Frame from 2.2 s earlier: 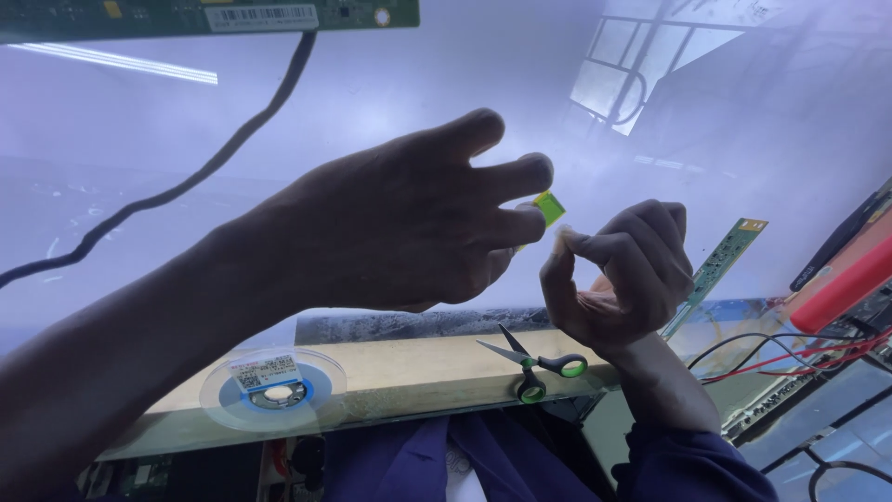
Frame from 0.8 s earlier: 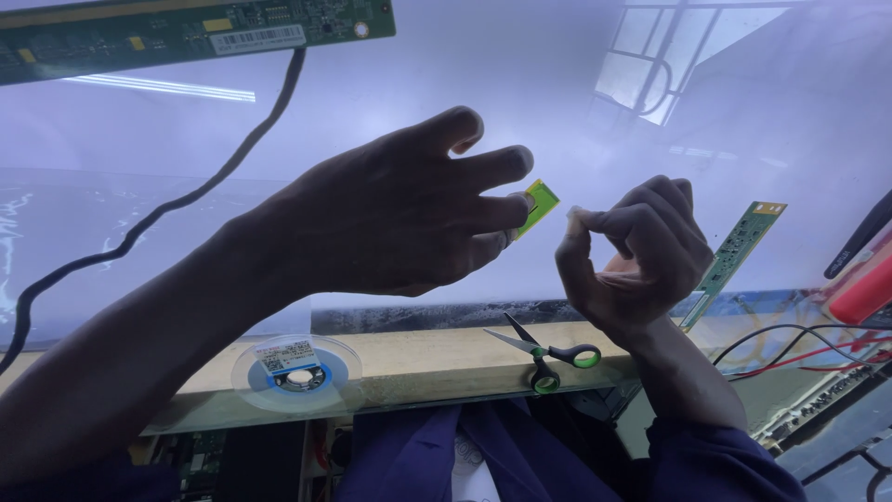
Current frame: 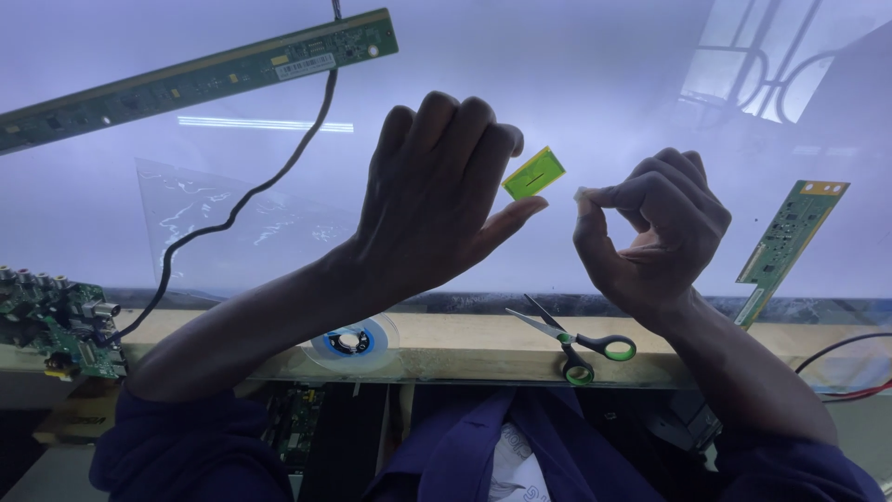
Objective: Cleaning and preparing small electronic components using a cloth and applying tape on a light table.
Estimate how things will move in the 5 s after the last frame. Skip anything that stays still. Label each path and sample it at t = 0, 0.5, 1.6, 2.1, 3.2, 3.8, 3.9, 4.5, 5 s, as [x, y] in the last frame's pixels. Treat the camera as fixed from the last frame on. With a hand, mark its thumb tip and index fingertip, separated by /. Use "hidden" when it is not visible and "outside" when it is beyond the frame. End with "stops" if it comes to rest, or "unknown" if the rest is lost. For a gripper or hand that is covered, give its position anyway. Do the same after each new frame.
small green flexible circuit film: [532, 174] [532, 178] [526, 181] [525, 179] [511, 173] stops
small white cotton wad: [581, 192] [579, 196] [572, 193] [571, 193] [526, 221] [527, 221] [529, 225] [528, 210] [527, 203]
left hand: [542, 197]/[497, 162] [522, 180]/[492, 179] [512, 181]/[460, 200] [502, 172]/[457, 202] [474, 164]/[458, 208] [474, 165]/[461, 210] [471, 161]/[459, 209] [474, 166]/[461, 210] [478, 159]/[458, 209]
right hand: [589, 194]/[598, 215] [586, 192]/[592, 212] [578, 189]/[588, 211] [577, 189]/[586, 210] [532, 211]/[533, 231] [525, 211]/[534, 240] [531, 212]/[538, 244] [536, 203]/[536, 220] [536, 198]/[534, 213]

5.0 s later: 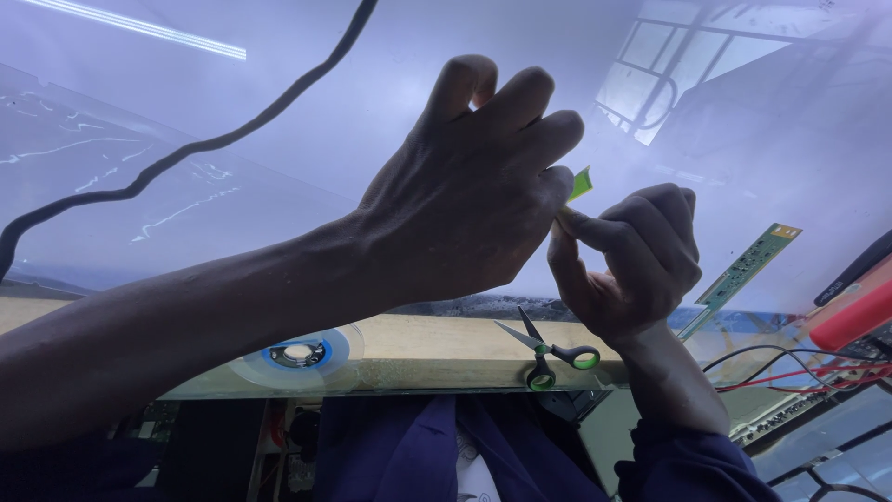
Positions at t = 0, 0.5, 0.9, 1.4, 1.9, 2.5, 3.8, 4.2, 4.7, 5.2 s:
small green flexible circuit film: [580, 184] [581, 184] [583, 185] [583, 183] [582, 185] [583, 183] [589, 186] [587, 190] [592, 193] [681, 217]
small white cotton wad: [563, 213] [584, 210] [578, 198] [595, 190] [600, 200] [595, 203] [629, 217] [630, 215] [639, 215] [638, 210]
left hand: [536, 158]/[502, 215] [537, 170]/[505, 212] [535, 167]/[502, 216] [531, 169]/[498, 216] [531, 169]/[497, 216] [534, 171]/[497, 215] [543, 163]/[510, 203] [548, 165]/[511, 200] [556, 169]/[515, 201] [669, 218]/[598, 217]
right hand: [574, 209]/[571, 227] [588, 205]/[586, 225] [585, 198]/[588, 219] [602, 191]/[605, 224] [605, 192]/[610, 227] [604, 196]/[605, 224] [636, 214]/[645, 233] [635, 214]/[644, 229] [642, 211]/[653, 229] [680, 214]/[661, 206]

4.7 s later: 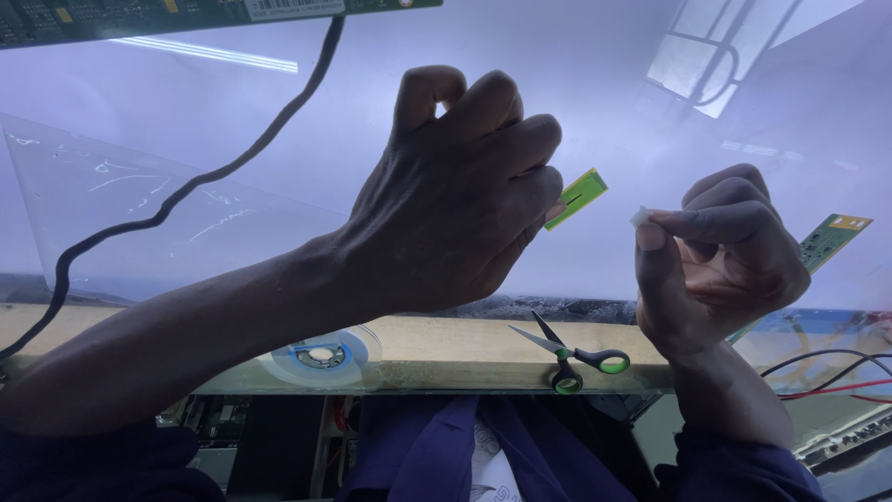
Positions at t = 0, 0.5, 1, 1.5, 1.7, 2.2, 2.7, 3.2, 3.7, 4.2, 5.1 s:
small green flexible circuit film: [576, 198] [635, 230] hidden outside outside outside outside outside outside outside outside
white cloth: hidden hidden hidden hidden hidden hidden [443, 489] [445, 488] outside outside outside
left hand: [537, 175]/[495, 210] [607, 236]/[557, 230] unknown
right hand: [645, 211]/[661, 230] [681, 215]/[663, 206] [747, 389]/[738, 358] [507, 322]/[516, 296] [503, 305]/[505, 293] outside [446, 498]/[458, 474] [456, 494]/[448, 485] outside outside outside

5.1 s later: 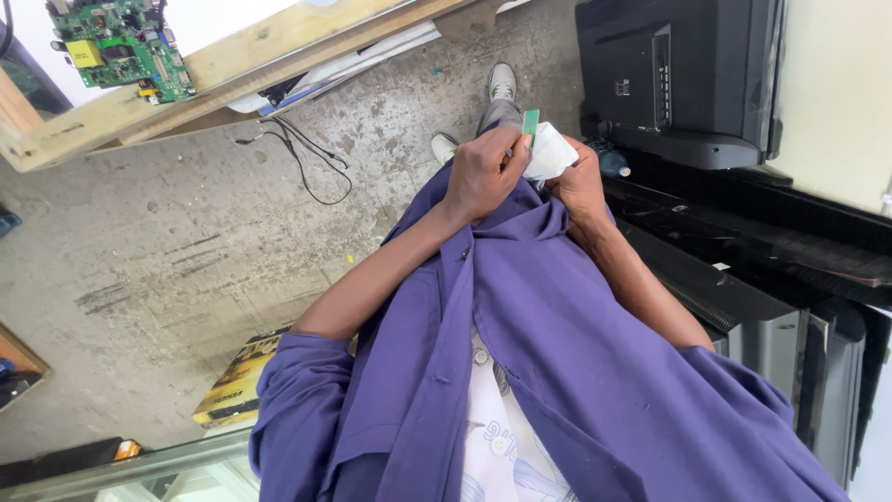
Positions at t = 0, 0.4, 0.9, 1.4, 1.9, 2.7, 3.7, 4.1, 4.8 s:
small green flexible circuit film: [530, 125] [532, 129] [534, 128] [536, 134] [540, 137] [543, 140] [528, 129] [526, 127] [435, 50]
white cloth: [551, 152] [555, 154] [551, 157] [555, 158] [557, 156] [554, 158] [544, 159] [534, 164] hidden
left hand: [529, 137]/[518, 154] [528, 140]/[520, 154] [530, 143]/[523, 156] [533, 147]/[524, 160] [534, 151]/[524, 164] [538, 155]/[526, 170] [520, 139]/[513, 159] [523, 143]/[515, 157] [433, 69]/[438, 99]
right hand: [532, 158]/[535, 148] [536, 156]/[537, 144] [534, 157]/[537, 154] [543, 151]/[540, 146] [550, 144]/[545, 143] [553, 138]/[549, 142] [549, 142]/[536, 142] [529, 145]/[526, 149] [586, 116]/[587, 104]

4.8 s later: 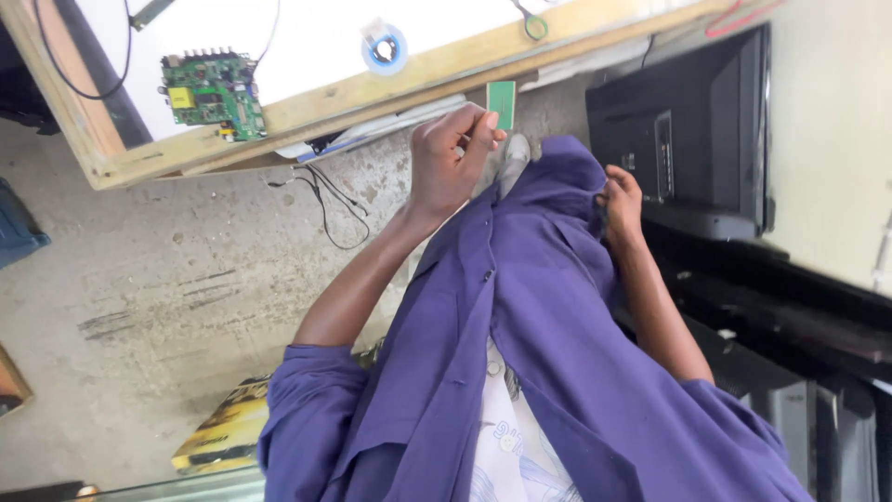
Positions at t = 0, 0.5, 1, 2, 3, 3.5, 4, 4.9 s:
small green flexible circuit film: [500, 105] outside outside outside stops
left hand: [497, 118]/[497, 143] outside/[475, 1] outside outside outside outside outside/[483, 3] [402, 83]/[357, 46]
right hand: [602, 178]/[603, 168] [600, 124]/[595, 116] outside outside outside outside outside [547, 9]/outside

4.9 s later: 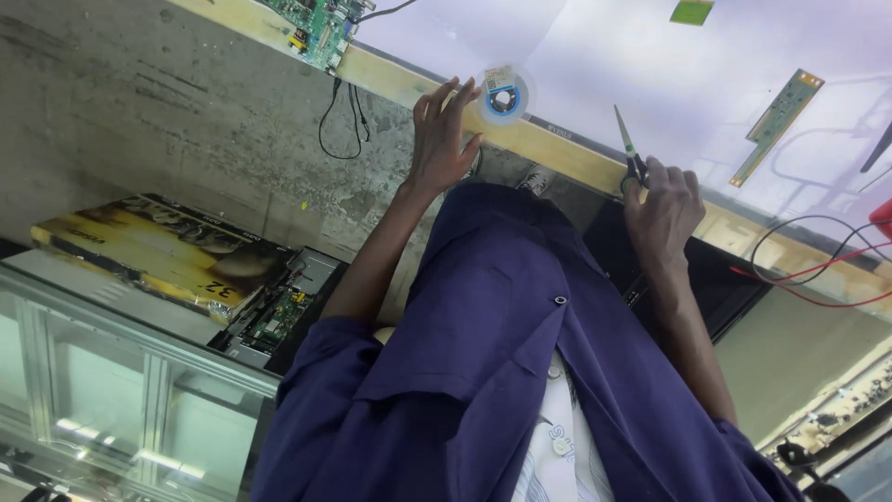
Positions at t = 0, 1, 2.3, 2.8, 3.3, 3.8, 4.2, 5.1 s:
black and green scissors: [630, 152] [504, 185] [483, 177] [482, 177] [474, 187] [450, 156] [437, 135] [443, 155]
clear tape reel with blue hub: [503, 98] [473, 113] stops
left hand: [485, 134]/[473, 82] [458, 144]/[469, 117] [433, 149]/[436, 148] [444, 151]/[442, 155] [420, 145]/[419, 150] [392, 128]/[391, 134] [391, 129]/[389, 135] [385, 131]/[385, 136]
right hand: [638, 182]/[648, 162] [508, 215]/[520, 192] [488, 204]/[495, 179] [487, 203]/[494, 176] [472, 218]/[476, 191] [444, 176]/[443, 168] [435, 159]/[428, 157] [437, 172]/[439, 168]

